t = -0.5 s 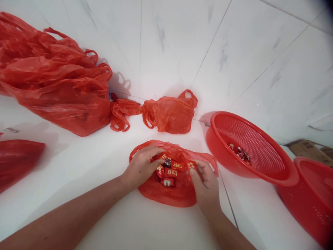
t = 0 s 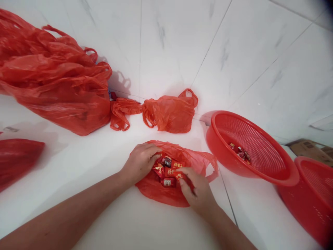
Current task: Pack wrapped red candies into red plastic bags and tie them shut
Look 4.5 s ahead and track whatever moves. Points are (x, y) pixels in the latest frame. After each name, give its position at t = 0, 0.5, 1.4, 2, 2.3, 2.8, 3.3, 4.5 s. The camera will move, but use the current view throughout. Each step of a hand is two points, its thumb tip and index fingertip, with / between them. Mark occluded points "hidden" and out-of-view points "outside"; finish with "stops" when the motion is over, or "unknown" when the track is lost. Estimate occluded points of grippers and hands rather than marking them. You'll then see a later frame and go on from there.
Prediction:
red candy with gold lettering: (181, 176) (172, 192) hidden hidden hidden (165, 180) (160, 172) hidden
left hand: (158, 154)/(163, 154) (161, 174)/(163, 172) (160, 184)/(159, 182) (165, 206)/(161, 203) (161, 193)/(166, 189) (165, 179)/(166, 184) (155, 168)/(153, 174) (166, 192)/(165, 190)
right hand: (183, 182)/(177, 174) (178, 191)/(167, 190) (175, 192)/(169, 183) (183, 172)/(180, 168) (186, 172)/(184, 168) (176, 184)/(174, 174) (181, 181)/(176, 178) (172, 192)/(173, 195)

